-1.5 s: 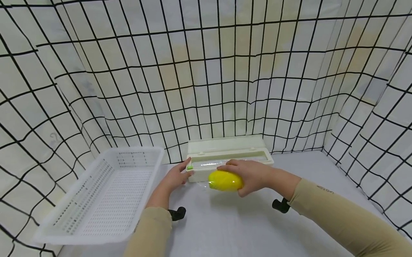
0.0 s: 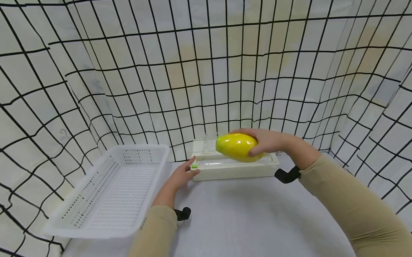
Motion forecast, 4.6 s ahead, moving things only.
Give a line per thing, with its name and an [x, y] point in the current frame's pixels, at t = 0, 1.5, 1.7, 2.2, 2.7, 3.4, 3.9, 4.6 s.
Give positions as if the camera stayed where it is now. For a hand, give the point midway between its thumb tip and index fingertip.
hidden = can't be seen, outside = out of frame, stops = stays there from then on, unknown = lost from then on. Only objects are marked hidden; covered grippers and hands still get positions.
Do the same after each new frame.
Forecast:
yellow papaya: [239, 147] [241, 168] [242, 184] [239, 210] [237, 219] stops
clear plastic wrap sheet: [229, 156] [230, 164] [232, 173] [235, 190] [237, 191] [237, 190] [236, 191] [238, 198]
left hand: [190, 162] [190, 162] [190, 162] [191, 162] [191, 161] [186, 162] [190, 170] [198, 227]
right hand: [230, 145] [232, 165] [232, 180] [231, 203] [233, 217] [232, 208] [233, 209] [262, 208]

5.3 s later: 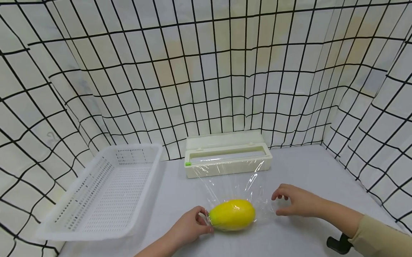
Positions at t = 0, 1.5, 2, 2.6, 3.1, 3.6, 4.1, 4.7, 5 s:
yellow papaya: [232, 215] [232, 206] [231, 203] [230, 198] [229, 192] [229, 188] [228, 185] stops
clear plastic wrap sheet: [233, 194] [234, 189] [233, 187] [230, 185] [229, 182] [228, 180] stops
left hand: [204, 223] [209, 205] [212, 204] [208, 195] [207, 190] [207, 189] [205, 184] stops
right hand: [265, 206] [259, 193] [250, 185] [232, 195] [231, 187] [229, 184] [226, 182] stops

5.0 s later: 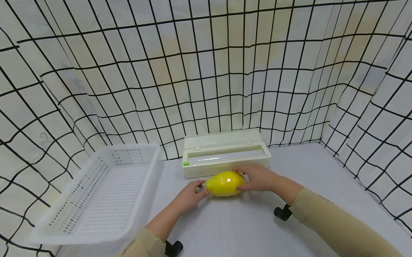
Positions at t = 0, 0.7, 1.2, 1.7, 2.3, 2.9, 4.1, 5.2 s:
small green slide cutter: [186, 163] [186, 163] [186, 163] [186, 163] [186, 162] hidden [227, 159] [248, 156]
left hand: [201, 186] [195, 182] [183, 175] [179, 165] [182, 160] stops
right hand: [226, 179] [227, 176] [224, 169] [200, 161] [178, 163] [181, 164] [219, 160] [239, 156]

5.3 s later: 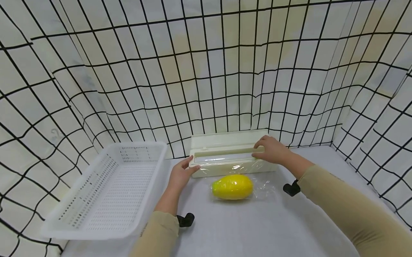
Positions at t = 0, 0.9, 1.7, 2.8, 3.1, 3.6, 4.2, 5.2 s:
clear plastic wrap sheet: [236, 179] [236, 179] [236, 179] [236, 180] [237, 183] [236, 188] [238, 195] [238, 202]
small green slide cutter: [257, 157] [266, 156] [277, 154] hidden hidden [276, 156] stops
left hand: [189, 160] [189, 160] [189, 160] [192, 167] [195, 172] [194, 178] [192, 190] [195, 205]
right hand: [246, 154] [256, 156] [260, 156] [259, 162] [261, 165] [265, 173] [271, 189] [266, 208]

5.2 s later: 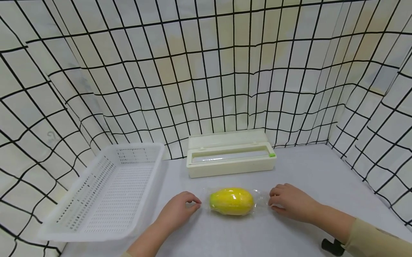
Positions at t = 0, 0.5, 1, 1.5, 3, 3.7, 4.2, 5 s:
yellow papaya: [232, 201] [232, 201] [232, 201] [232, 201] [234, 193] stops
left hand: [192, 205] [189, 200] [184, 198] [202, 215] [214, 184] [208, 187] [223, 231] [229, 228]
right hand: [263, 207] [263, 204] [263, 202] [250, 185] [233, 186] [238, 188] [250, 221] [239, 217]

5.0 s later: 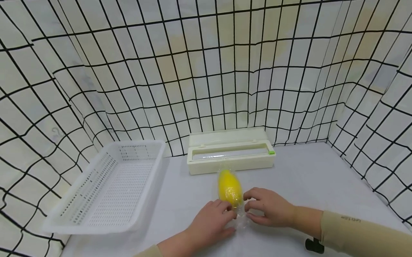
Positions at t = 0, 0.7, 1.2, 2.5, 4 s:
left hand: [228, 223] [219, 203] [215, 195] [214, 192] [216, 182]
right hand: [238, 213] [232, 199] [230, 191] stops

